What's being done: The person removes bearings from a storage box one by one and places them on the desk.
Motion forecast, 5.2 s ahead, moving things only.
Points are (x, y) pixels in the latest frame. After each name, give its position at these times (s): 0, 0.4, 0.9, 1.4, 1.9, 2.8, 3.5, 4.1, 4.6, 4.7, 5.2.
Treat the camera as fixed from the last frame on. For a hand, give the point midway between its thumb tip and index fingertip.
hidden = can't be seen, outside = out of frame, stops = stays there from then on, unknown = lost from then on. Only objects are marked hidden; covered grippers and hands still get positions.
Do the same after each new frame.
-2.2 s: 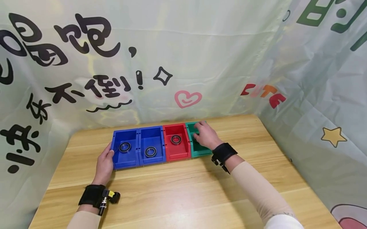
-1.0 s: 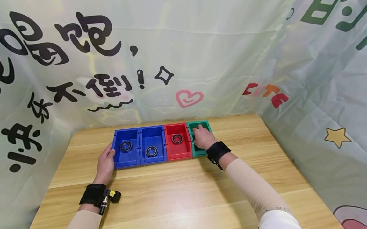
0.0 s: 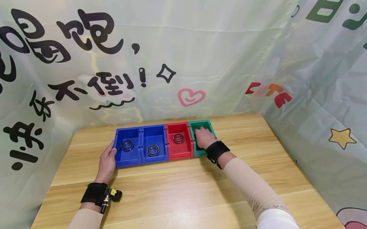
black and silver ring bearing: hidden hidden hidden hidden (197, 138) (197, 138) (199, 138) (201, 138) (204, 142) (204, 143) (204, 148)
right hand: (198, 136) (199, 137) (199, 138) (199, 138) (199, 138) (200, 139) (200, 140) (202, 139) (205, 144) (205, 145) (207, 151)

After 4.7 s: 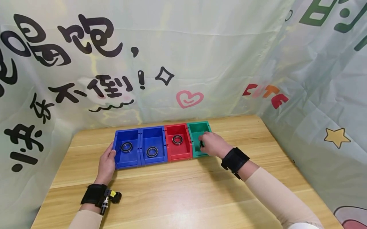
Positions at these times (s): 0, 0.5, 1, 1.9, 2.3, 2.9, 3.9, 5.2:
black and silver ring bearing: (202, 144) (202, 149) (202, 154) (201, 164) (202, 169) (204, 173) (203, 174) hidden
right hand: (204, 146) (205, 151) (204, 156) (202, 166) (203, 172) (206, 176) (206, 176) (197, 166)

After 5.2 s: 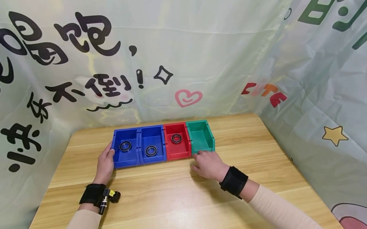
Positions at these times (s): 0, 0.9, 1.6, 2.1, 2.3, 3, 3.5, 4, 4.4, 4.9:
right hand: (196, 165) (186, 158) (179, 151) (177, 146) (177, 145) (174, 143) stops

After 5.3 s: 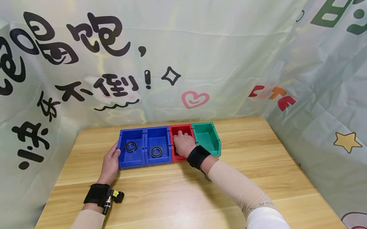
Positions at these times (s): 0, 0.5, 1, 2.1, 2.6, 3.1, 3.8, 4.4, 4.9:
black and silver ring bearing: hidden hidden hidden hidden hidden (176, 143) (177, 144) (179, 145) (181, 149)
right hand: (179, 144) (178, 144) (179, 143) (180, 144) (179, 143) (179, 142) (179, 144) (180, 147) (183, 151)

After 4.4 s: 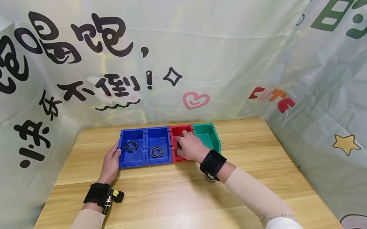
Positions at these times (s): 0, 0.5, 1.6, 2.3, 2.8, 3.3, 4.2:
black and silver ring bearing: (179, 146) (182, 149) (184, 160) (184, 169) (184, 173) (184, 177) (184, 181)
right hand: (181, 147) (184, 152) (185, 163) (185, 171) (185, 175) (186, 180) (187, 184)

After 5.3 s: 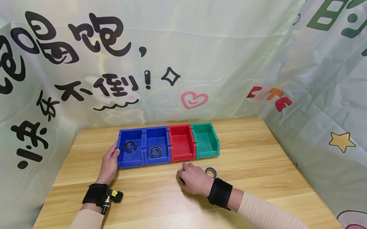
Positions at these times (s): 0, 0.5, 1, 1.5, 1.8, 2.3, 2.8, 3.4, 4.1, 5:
right hand: (185, 183) (184, 182) (180, 173) (179, 166) (180, 162) (182, 154) (185, 147) (189, 141) (194, 136) (195, 136)

